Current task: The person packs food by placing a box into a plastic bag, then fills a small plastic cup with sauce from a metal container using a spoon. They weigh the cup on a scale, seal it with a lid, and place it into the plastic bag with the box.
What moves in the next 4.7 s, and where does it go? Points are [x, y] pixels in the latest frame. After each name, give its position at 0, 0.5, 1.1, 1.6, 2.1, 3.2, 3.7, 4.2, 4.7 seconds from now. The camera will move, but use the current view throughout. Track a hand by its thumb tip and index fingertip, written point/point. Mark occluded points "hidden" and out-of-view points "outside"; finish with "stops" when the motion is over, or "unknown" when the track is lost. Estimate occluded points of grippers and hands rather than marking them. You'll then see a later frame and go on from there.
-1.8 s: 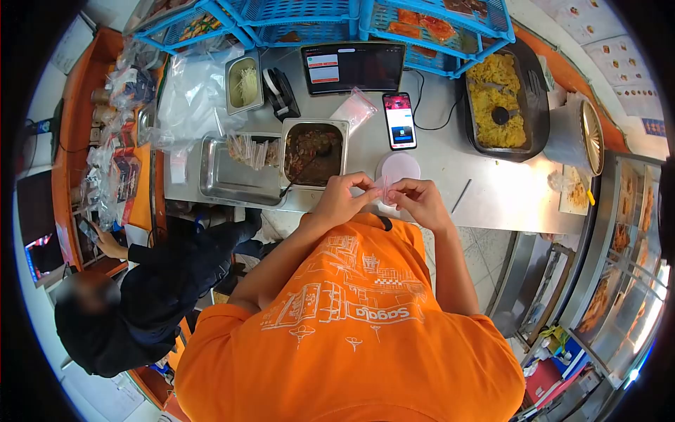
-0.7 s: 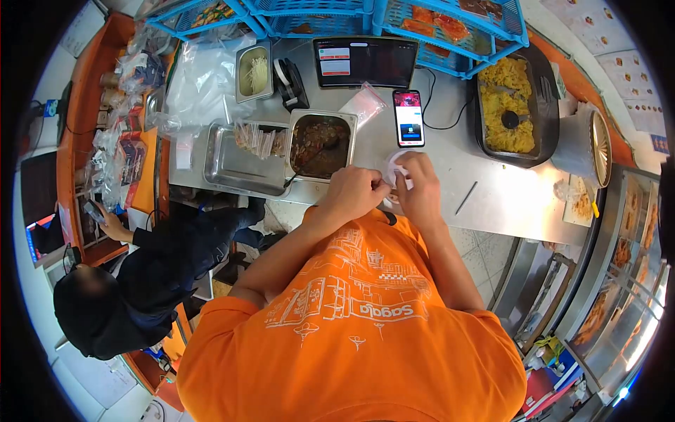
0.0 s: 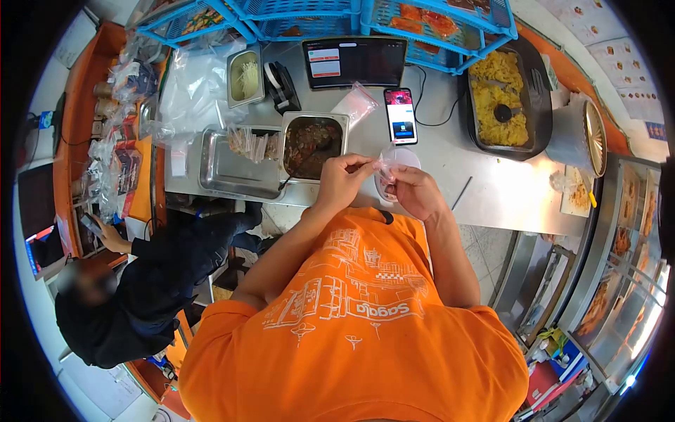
small clear zip bag: [386, 169] [381, 157] [331, 155] [253, 160] [280, 191] [282, 192] [288, 167] [306, 156] [313, 152]
black long-handled spoon: [302, 165] [302, 165] [302, 165] [306, 166] [333, 145] [345, 152] [366, 137] [341, 149] [341, 154]
left hand: [376, 163]/[374, 163] [387, 175]/[376, 183] [331, 161]/[322, 146] [263, 166]/[255, 151] [284, 201]/[285, 190] [290, 202]/[290, 188] [294, 178]/[293, 160] [312, 174]/[312, 155] [318, 162]/[314, 144]
right hand: [394, 169]/[390, 172] [389, 150]/[397, 145] [344, 151]/[353, 159] [293, 192]/[287, 176] [319, 154]/[315, 145] [342, 142]/[339, 144] [379, 128]/[372, 128] [327, 149]/[322, 145] [326, 163]/[320, 158]

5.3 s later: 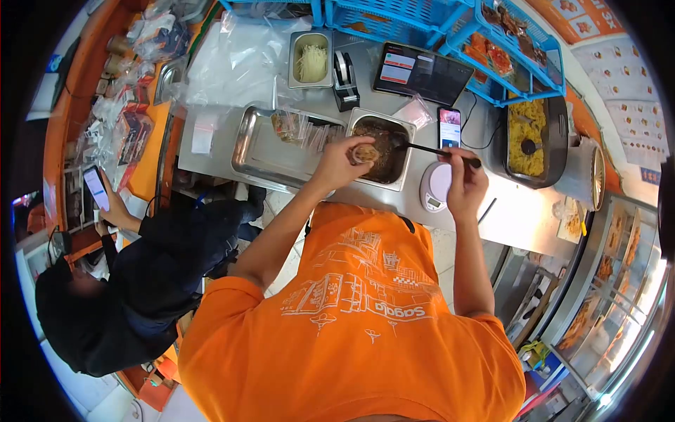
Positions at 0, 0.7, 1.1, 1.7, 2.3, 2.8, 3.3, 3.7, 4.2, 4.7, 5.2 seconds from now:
small clear zip bag: [364, 154] [454, 184] [452, 183] [450, 181] [459, 194] [429, 175] [391, 168] [390, 170] [399, 170] [446, 180] [449, 185]
black long-handled spoon: [432, 151] [400, 138] stops
left hand: [370, 166]/[372, 143] [454, 193]/[451, 154] [437, 186]/[442, 156] [446, 169]/[443, 170] [457, 190]/[456, 191] [432, 183]/[429, 172] [389, 169]/[398, 165] [389, 170]/[397, 169] [394, 171]/[398, 172] [444, 186]/[439, 181] [439, 180]/[437, 171]
right hand: [455, 157]/[449, 150] [465, 194]/[459, 183] [466, 192]/[459, 183] [470, 192]/[462, 185] [470, 194]/[465, 191] [441, 183]/[436, 171] [398, 165]/[397, 164] [397, 163]/[397, 164] [406, 165]/[404, 166] [452, 182]/[450, 181] [469, 192]/[466, 189]

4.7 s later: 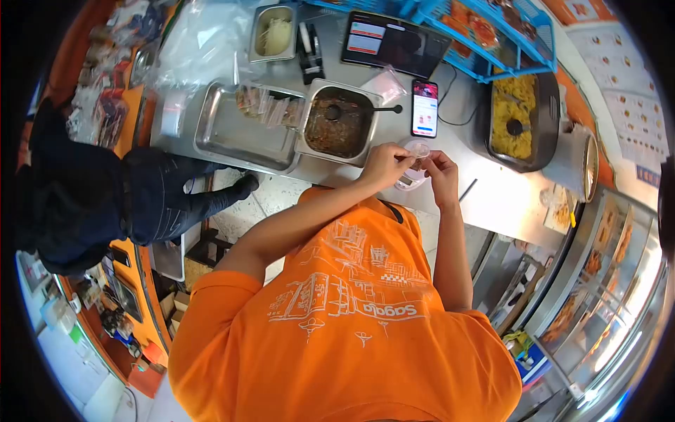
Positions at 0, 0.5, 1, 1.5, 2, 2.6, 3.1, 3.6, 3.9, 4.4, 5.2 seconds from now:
small clear zip bag: [417, 155] [421, 161] [417, 160] [423, 165] [426, 180] [430, 177] [392, 164] [325, 162] [294, 158] [219, 99] [239, 98]
left hand: [414, 162]/[409, 156] [409, 155]/[408, 146] [405, 144]/[398, 147] [415, 154]/[414, 159] [423, 177]/[422, 173] [423, 175]/[423, 167] [384, 158]/[382, 160] [325, 152]/[327, 153] [293, 150]/[293, 150] [225, 94]/[221, 97] [305, 59]/[299, 65]
right hand: [423, 159]/[422, 157] [445, 171]/[442, 168] [440, 163]/[432, 164] [434, 166]/[427, 163] [433, 180]/[435, 182] [454, 166]/[455, 168] [410, 161]/[408, 164] [336, 153]/[337, 160] [311, 146]/[314, 148] [397, 82]/[400, 80] [403, 86]/[402, 79]

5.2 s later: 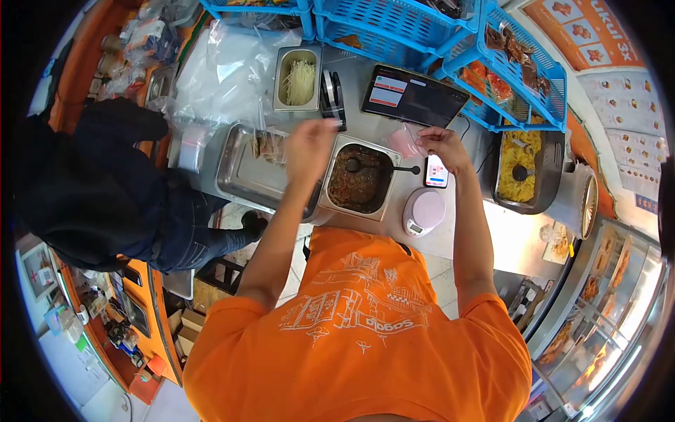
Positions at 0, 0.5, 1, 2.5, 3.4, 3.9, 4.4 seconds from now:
small clear zip bag: hidden hidden [407, 135] [441, 212] [425, 207] [396, 198] [372, 183]
left hand: [333, 123]/[326, 125] [419, 133]/[414, 141] [407, 134]/[401, 139] [443, 224]/[432, 220] [420, 212]/[418, 203] [386, 191]/[380, 204] [368, 183]/[369, 168]
right hand: [421, 143]/[420, 135] [423, 142]/[426, 139] [402, 144]/[408, 138] [433, 223]/[436, 226] [433, 206]/[435, 203] [414, 198]/[405, 197] [376, 196]/[384, 200]

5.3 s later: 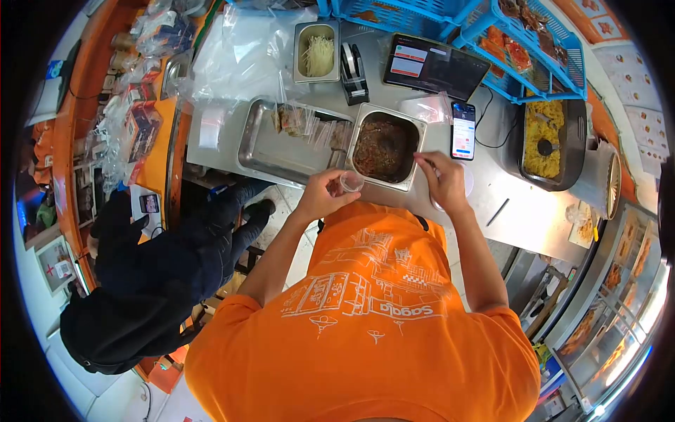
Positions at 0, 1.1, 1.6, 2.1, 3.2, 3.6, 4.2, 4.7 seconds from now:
small clear zip bag: [350, 183] [349, 188] [349, 189] [364, 164] [384, 154] [373, 165] [460, 188] [470, 191]
black long-handled spoon: [413, 154] [406, 164] [403, 177] [435, 150] [428, 177] [427, 148] [396, 133] [396, 133]
left hand: [355, 196]/[354, 179] [357, 200]/[354, 183] [358, 201]/[354, 186] [370, 176]/[367, 160] [391, 169]/[388, 148] [382, 175]/[381, 159] [464, 200]/[462, 178] [470, 175]/[466, 162]
right hand: [420, 163]/[419, 156] [437, 164]/[426, 168] [420, 176]/[414, 179] [477, 154]/[464, 154] [446, 196]/[448, 195] [457, 158]/[451, 158] [498, 193]/[494, 187] [497, 200]/[492, 195]

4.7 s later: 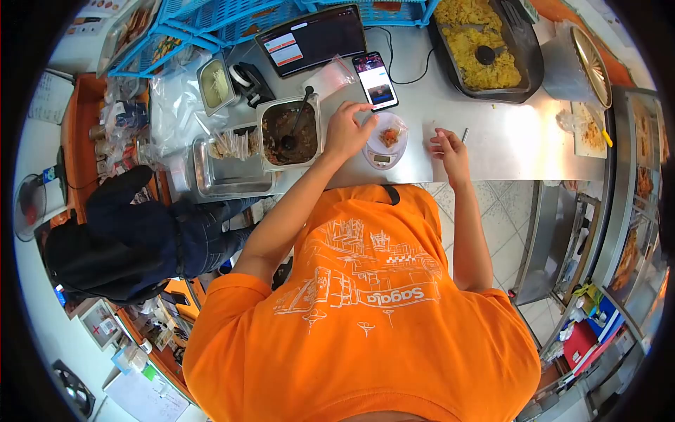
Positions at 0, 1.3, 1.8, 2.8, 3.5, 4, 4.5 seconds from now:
small clear zip bag: [389, 136] [275, 187] [272, 182] [268, 182] [275, 127] [282, 125] [270, 159]
black long-handled spoon: [298, 116] [291, 134] [304, 158] [299, 152] [307, 109] [305, 122] [316, 110]
left hand: [377, 119]/[371, 109] [291, 188]/[288, 180] [288, 187]/[285, 177] [285, 186]/[282, 175] [297, 134]/[291, 122] [302, 130]/[296, 118] [291, 164]/[284, 152]
right hand: [441, 134]/[437, 131] [287, 139]/[286, 133] [302, 160]/[300, 155] [300, 149]/[299, 147] [317, 96]/[314, 96] [309, 127]/[304, 122] [323, 108]/[328, 100]

